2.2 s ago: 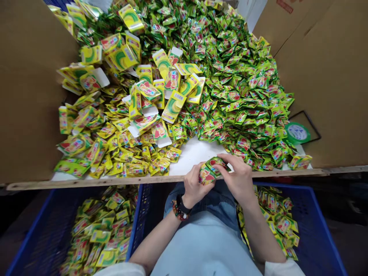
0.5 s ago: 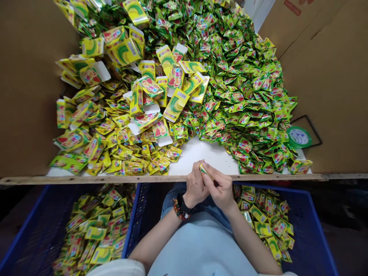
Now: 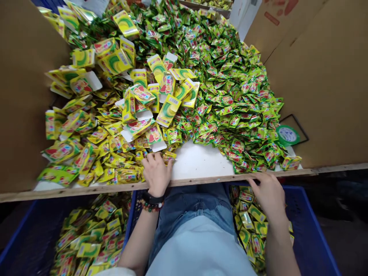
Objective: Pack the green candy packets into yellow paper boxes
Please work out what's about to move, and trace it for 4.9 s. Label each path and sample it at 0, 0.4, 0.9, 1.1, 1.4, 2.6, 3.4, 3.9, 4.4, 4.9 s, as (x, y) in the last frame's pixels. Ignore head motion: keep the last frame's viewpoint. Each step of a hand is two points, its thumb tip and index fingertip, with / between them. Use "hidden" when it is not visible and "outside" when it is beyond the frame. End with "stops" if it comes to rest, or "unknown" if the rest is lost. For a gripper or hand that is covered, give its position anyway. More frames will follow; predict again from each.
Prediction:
yellow paper candy box: (129, 107) (129, 107) (129, 107) (129, 107) (129, 107) (200, 172) (194, 175) (197, 179) (196, 173) hidden
green and yellow candy packets: hidden (236, 150) (202, 167) (201, 165) (206, 169) (206, 167) hidden hidden hidden hidden
left hand: (171, 159)/(161, 154) (172, 159)/(167, 157) (199, 162)/(198, 168) (206, 171)/(200, 167) (191, 163)/(187, 160) (204, 174)/(200, 162) (201, 175)/(194, 162) (205, 181)/(197, 170) (200, 176)/(196, 162) (191, 173)/(187, 163)
right hand: (246, 174)/(246, 174) (236, 148)/(239, 143) (204, 166)/(206, 165) (207, 164)/(209, 159) (206, 167)/(206, 167) (211, 166)/(205, 167) (200, 170)/(193, 163) (198, 172)/(199, 155) (198, 172)/(193, 162) (234, 182)/(228, 179)

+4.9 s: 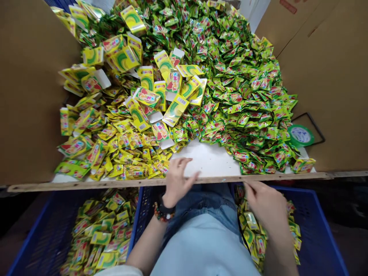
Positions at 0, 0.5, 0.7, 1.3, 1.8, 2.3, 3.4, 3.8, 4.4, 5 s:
yellow paper candy box: (162, 133) (162, 133) (162, 133) (162, 133) (156, 132) (186, 158) (204, 180) (208, 179) (207, 179) (210, 178)
green and yellow candy packets: hidden (215, 137) (208, 153) (204, 175) (219, 166) (220, 162) hidden hidden hidden hidden
left hand: (196, 172)/(192, 162) (174, 149)/(176, 151) (179, 152)/(180, 153) (204, 167)/(205, 154) (153, 140)/(167, 131) (179, 162)/(189, 144) (208, 180)/(201, 163) (209, 181)/(200, 164) (207, 179)/(203, 166) (211, 184)/(205, 165)
right hand: (240, 183)/(234, 179) (215, 141)/(211, 142) (211, 149)/(211, 149) (203, 167)/(199, 165) (218, 165)/(219, 163) (225, 162)/(223, 157) (208, 174)/(199, 162) (210, 176)/(214, 154) (203, 176)/(199, 165) (213, 185)/(205, 173)

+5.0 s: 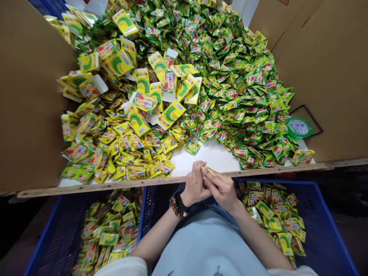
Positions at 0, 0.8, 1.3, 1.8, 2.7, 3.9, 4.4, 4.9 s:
yellow paper candy box: (171, 114) (171, 114) (171, 114) (171, 114) (171, 114) (209, 143) (213, 167) (206, 170)
green and yellow candy packets: (193, 146) (192, 155) (180, 162) (182, 171) (177, 167) (233, 149) (220, 160) hidden
left hand: (211, 181)/(205, 162) (168, 148)/(171, 148) (164, 149)/(168, 148) (164, 155)/(167, 155) (170, 158)/(174, 158) (205, 147)/(204, 129) (215, 173)/(213, 158) (212, 172)/(205, 159)
right hand: (212, 180)/(205, 170) (193, 153)/(192, 149) (180, 162)/(183, 157) (187, 168)/(183, 167) (183, 166)/(181, 163) (232, 151)/(231, 147) (218, 158)/(211, 151) (211, 166)/(214, 149)

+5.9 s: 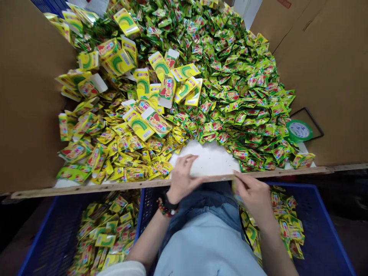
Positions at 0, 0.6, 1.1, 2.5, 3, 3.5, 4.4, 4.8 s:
yellow paper candy box: (158, 123) (158, 123) (158, 123) (211, 172) (206, 174) (205, 173) hidden hidden
green and yellow candy packets: hidden (242, 153) (202, 164) (214, 165) hidden hidden hidden hidden
left hand: (200, 169)/(195, 156) (170, 152)/(170, 153) (203, 166)/(198, 159) (211, 173)/(208, 161) unknown
right hand: (235, 179)/(230, 174) (241, 152)/(238, 146) (204, 160)/(205, 156) (217, 162)/(209, 159) (211, 170)/(207, 160) (205, 170)/(201, 160) (217, 147)/(210, 138) (208, 135)/(203, 130)

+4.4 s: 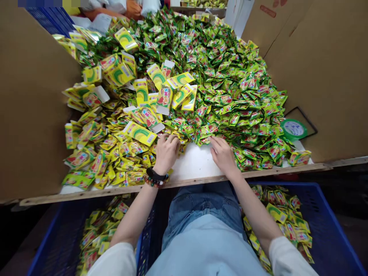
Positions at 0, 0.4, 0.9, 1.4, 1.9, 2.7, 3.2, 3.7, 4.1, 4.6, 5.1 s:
yellow paper candy box: (141, 134) (141, 134) (141, 134) (141, 134) (142, 125) (202, 171) (207, 178) (204, 177) stops
green and yellow candy packets: (207, 138) (202, 138) (191, 151) (194, 160) (211, 161) (213, 164) (213, 172) (210, 170) hidden hidden hidden
left hand: (179, 143)/(180, 146) (180, 148)/(182, 150) (183, 151)/(186, 149) (188, 160)/(183, 148) (152, 132)/(135, 127) (203, 176)/(203, 161) (209, 182)/(206, 168) (210, 180)/(204, 167) (211, 178)/(204, 164) (209, 179)/(199, 164) (208, 182)/(200, 172)
right hand: (214, 148)/(207, 140) (206, 138)/(200, 133) (196, 148)/(190, 149) (196, 163)/(195, 162) (210, 159)/(211, 156) (220, 163)/(217, 163) (219, 170)/(212, 172) (209, 172)/(204, 167) (209, 169)/(203, 162) (209, 174)/(207, 160) (201, 175)/(198, 165)

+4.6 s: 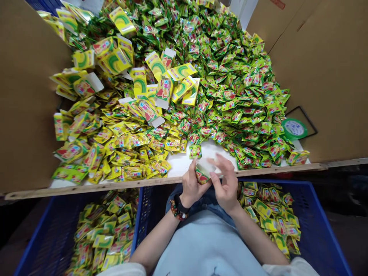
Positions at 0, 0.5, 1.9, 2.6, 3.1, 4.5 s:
yellow paper candy box: (149, 111) (149, 111) (149, 111) (149, 111) (146, 113) (204, 172)
green and yellow candy packets: (206, 169) (206, 169) (206, 169) (197, 163) (208, 161) (207, 157)
left hand: (209, 176)/(199, 161) (208, 180)/(200, 169) (192, 165)/(193, 151) (191, 161)/(195, 161) (146, 116)/(155, 107) (207, 176)/(204, 161)
right hand: (210, 171)/(208, 157) (202, 173)/(198, 161) (255, 186)/(252, 180) (199, 162)/(198, 160) (214, 160)/(213, 157) (212, 163)/(205, 153)

